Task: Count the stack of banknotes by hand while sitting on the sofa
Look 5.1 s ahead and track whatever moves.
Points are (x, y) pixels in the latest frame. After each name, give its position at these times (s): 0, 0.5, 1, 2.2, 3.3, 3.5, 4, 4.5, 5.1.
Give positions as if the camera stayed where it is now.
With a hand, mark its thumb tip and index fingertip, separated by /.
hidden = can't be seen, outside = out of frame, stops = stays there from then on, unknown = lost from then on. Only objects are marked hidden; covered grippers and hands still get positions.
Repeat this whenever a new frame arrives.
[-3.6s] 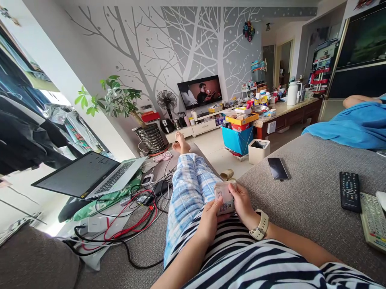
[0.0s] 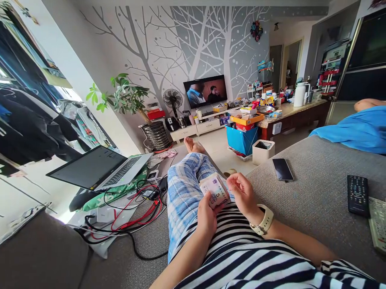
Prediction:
stack of purple banknotes: (214, 190) (215, 191) (216, 192) (219, 200) stops
right hand: (229, 181)/(228, 182) (222, 188)/(227, 189) (224, 186)/(229, 192) (223, 188)/(226, 192) (222, 190)/(226, 186) (222, 189)/(227, 192) (223, 189)/(226, 193) stops

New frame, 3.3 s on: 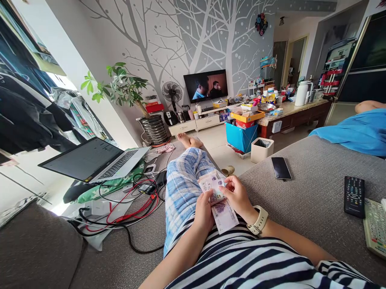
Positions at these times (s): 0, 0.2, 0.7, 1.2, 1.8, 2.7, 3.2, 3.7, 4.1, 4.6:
right hand: (221, 187)/(225, 184) (221, 186)/(225, 190) (221, 186)/(224, 191) (224, 185)/(223, 192) (223, 186)/(222, 192) (222, 185)/(226, 189) (223, 185)/(226, 191) (223, 185)/(224, 189) (223, 187)/(226, 191) (222, 188)/(223, 194)

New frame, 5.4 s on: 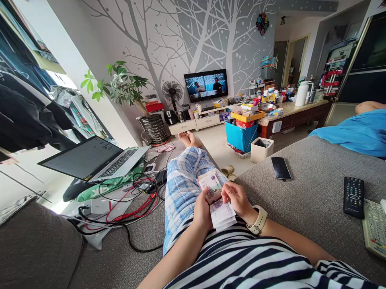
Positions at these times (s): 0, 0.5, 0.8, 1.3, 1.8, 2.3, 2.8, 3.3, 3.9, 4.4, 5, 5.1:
right hand: (225, 186)/(224, 198) (220, 188)/(225, 188) (220, 187)/(226, 192) (221, 187)/(224, 190) (224, 186)/(225, 192) (223, 186)/(225, 192) (222, 188)/(223, 193) (224, 188)/(222, 193) (226, 185)/(225, 196) (221, 185)/(226, 190) stops

